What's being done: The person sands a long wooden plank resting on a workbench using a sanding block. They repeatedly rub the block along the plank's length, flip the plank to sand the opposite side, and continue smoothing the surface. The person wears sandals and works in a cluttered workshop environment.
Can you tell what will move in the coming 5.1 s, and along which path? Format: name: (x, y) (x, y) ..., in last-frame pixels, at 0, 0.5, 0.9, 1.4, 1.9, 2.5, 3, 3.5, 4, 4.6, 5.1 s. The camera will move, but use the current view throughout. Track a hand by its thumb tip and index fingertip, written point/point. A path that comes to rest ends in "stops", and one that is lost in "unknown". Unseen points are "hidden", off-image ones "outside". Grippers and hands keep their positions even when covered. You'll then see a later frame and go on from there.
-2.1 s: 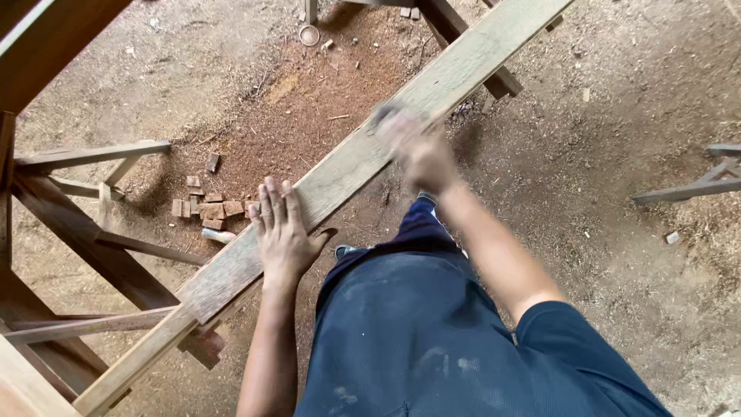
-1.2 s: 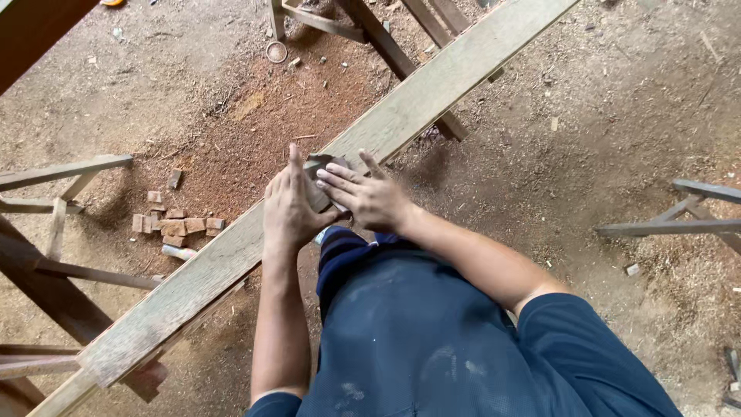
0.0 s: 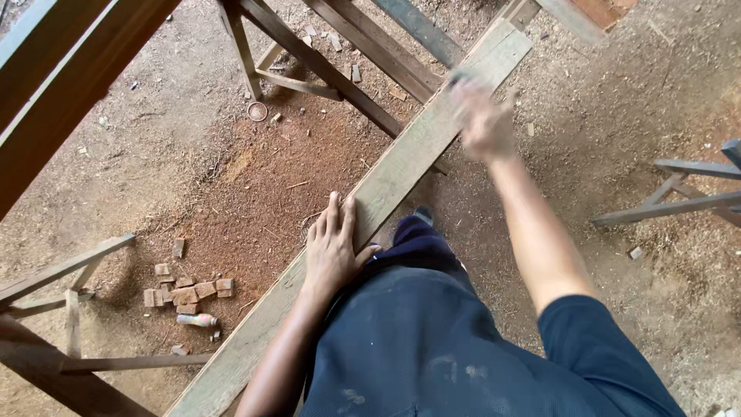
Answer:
dark folded sandpaper block: (461, 86) (512, 36) (513, 34) (473, 90) (497, 43) (452, 88) (426, 125) (403, 138) (386, 152) (432, 106) (418, 109)
left hand: (380, 249)/(347, 197) (419, 213)/(374, 164) (479, 166)/(433, 109) (464, 141)/(438, 89) (463, 146)/(429, 90) (460, 166)/(418, 103) (411, 196)/(371, 147) (377, 226)/(315, 202) (369, 236)/(301, 206) (359, 235)/(310, 196) (357, 232)/(307, 198)
right hand: (457, 101)/(449, 112) (493, 64)/(483, 71) (503, 64)/(489, 53) (484, 113)/(469, 93) (495, 87)/(482, 70) (473, 118)/(455, 107) (451, 143)/(432, 130) (429, 149)/(416, 141) (402, 171)/(387, 166) (421, 141)/(415, 116) (403, 137)/(408, 112)

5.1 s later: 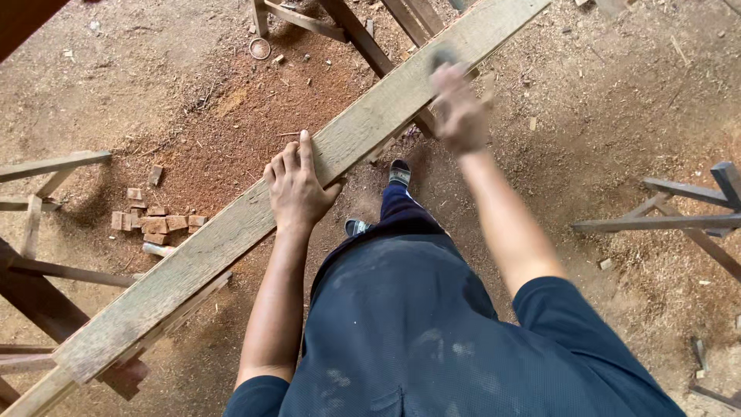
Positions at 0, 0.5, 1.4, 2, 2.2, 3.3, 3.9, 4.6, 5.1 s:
dark folded sandpaper block: (443, 61) (405, 69) (362, 107) (220, 238) (220, 236) (298, 197) (192, 282) (241, 238) (300, 195)
left hand: (344, 183)/(299, 129) (357, 191)/(318, 130) (364, 183)/(322, 129) (265, 226)/(253, 211) (258, 232)/(238, 218) (297, 209)/(284, 200) (218, 263)/(219, 255) (259, 248)/(248, 227) (318, 224)/(311, 194)
right hand: (420, 88)/(431, 64) (409, 99)/(396, 83) (380, 131)/(373, 116) (357, 119)/(356, 95) (337, 146)/(324, 119) (348, 193)/(307, 137) (333, 207)/(284, 156) (326, 210)/(270, 168) (309, 187)/(261, 160)

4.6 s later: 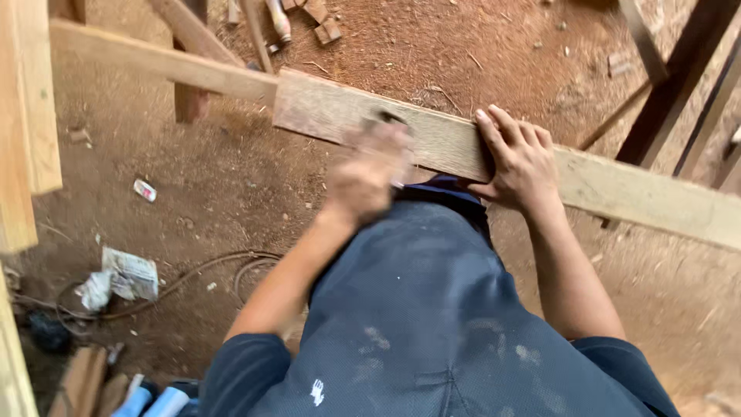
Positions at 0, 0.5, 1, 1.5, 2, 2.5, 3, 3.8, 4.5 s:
dark folded sandpaper block: (390, 127) (458, 153) (433, 134) (445, 137) (444, 131) (429, 115) (437, 122) (450, 133) (525, 166)
left hand: (391, 153)/(406, 127) (438, 187)/(465, 163) (419, 161)/(445, 144) (437, 162)/(447, 141) (411, 147)/(430, 118) (418, 142)/(437, 118) (418, 105)/(419, 62) (406, 173)/(436, 92) (401, 175)/(427, 105)
right hand: (460, 188)/(482, 111) (465, 154)/(483, 95) (465, 178)/(494, 98) (466, 178)/(497, 99) (465, 180)/(495, 100) (477, 158)/(508, 98) (422, 140)/(493, 108) (397, 168)/(439, 129) (507, 196)/(510, 168)

